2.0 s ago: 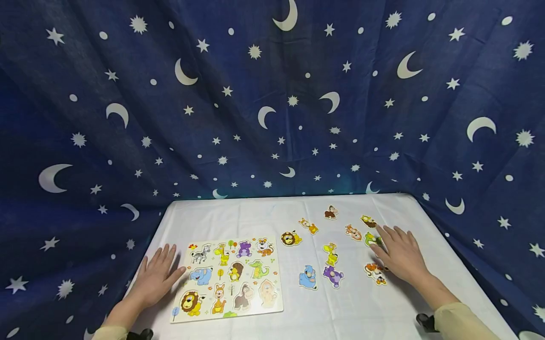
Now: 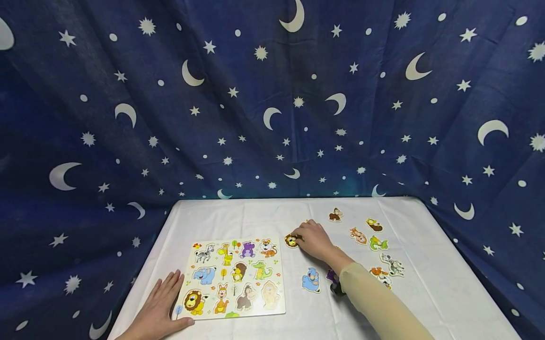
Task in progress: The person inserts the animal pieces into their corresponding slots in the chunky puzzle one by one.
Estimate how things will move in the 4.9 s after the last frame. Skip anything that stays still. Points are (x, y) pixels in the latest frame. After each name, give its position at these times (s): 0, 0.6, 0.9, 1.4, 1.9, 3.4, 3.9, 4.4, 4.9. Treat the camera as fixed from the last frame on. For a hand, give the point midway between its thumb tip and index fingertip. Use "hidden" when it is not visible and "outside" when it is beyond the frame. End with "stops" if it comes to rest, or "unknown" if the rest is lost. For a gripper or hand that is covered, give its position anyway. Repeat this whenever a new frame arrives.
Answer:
lion puzzle piece: (293, 241) (292, 241) (293, 241) (292, 241) (278, 241) (216, 283) (197, 301) stops
right hand: (296, 240) (295, 240) (295, 240) (295, 240) (280, 241) (216, 283) (198, 299) (192, 302) (192, 301)

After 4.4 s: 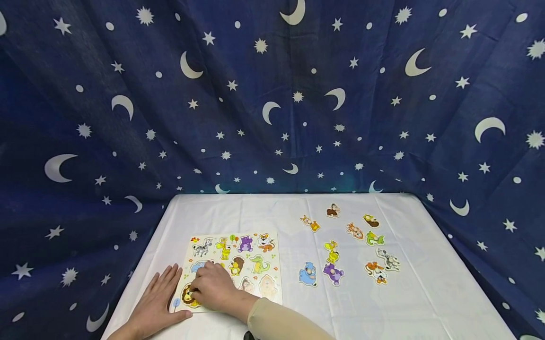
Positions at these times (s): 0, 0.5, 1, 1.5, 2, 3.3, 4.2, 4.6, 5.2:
right hand: (190, 296) (190, 295) (189, 295) (190, 295) (208, 269) (190, 294) (190, 293) (190, 293) (196, 285)

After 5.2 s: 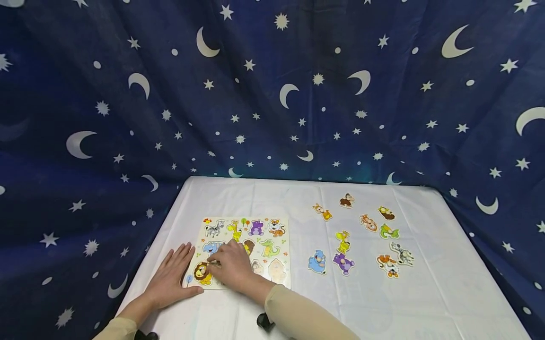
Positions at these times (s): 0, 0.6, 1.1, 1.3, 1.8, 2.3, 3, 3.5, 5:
blue elephant puzzle piece: (317, 263) (317, 263) (317, 263) (317, 263) (317, 263) (316, 263) (316, 263) (316, 253) (314, 250)
right hand: (207, 266) (245, 237) (295, 224) (311, 224) (321, 246) (321, 262) (322, 264) (321, 253) (318, 251)

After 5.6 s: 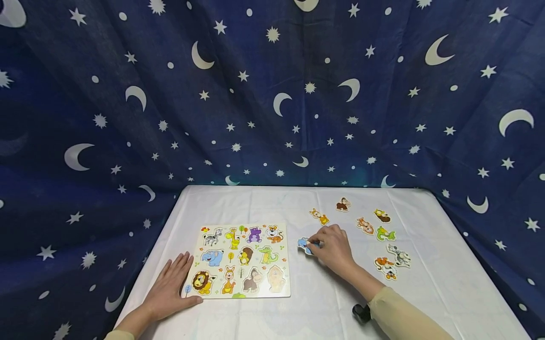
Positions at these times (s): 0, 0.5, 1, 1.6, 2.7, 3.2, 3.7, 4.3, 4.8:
blue elephant puzzle piece: (305, 246) (278, 241) (244, 248) (222, 255) (210, 258) stops
right hand: (311, 246) (282, 242) (247, 249) (225, 254) (214, 256) stops

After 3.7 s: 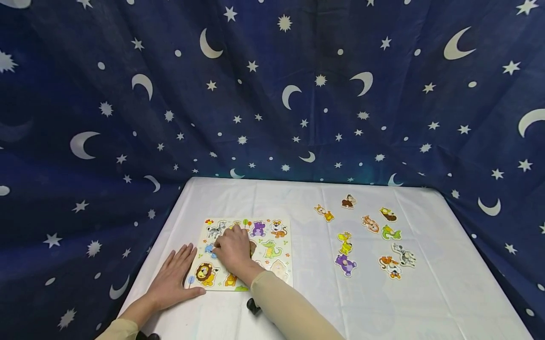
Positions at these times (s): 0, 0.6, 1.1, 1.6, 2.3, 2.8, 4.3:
right hand: (214, 249) (214, 249) (214, 249) (227, 237) (274, 216) (312, 207) (327, 213)

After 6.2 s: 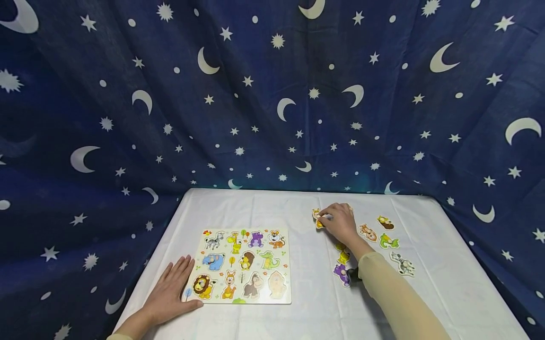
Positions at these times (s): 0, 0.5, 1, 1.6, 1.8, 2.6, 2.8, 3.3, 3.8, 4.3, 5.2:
orange kangaroo puzzle piece: (318, 219) (307, 220) (285, 233) (259, 259) (246, 268) (231, 285) stops
right hand: (321, 219) (308, 220) (287, 233) (258, 258) (247, 267) (232, 285) stops

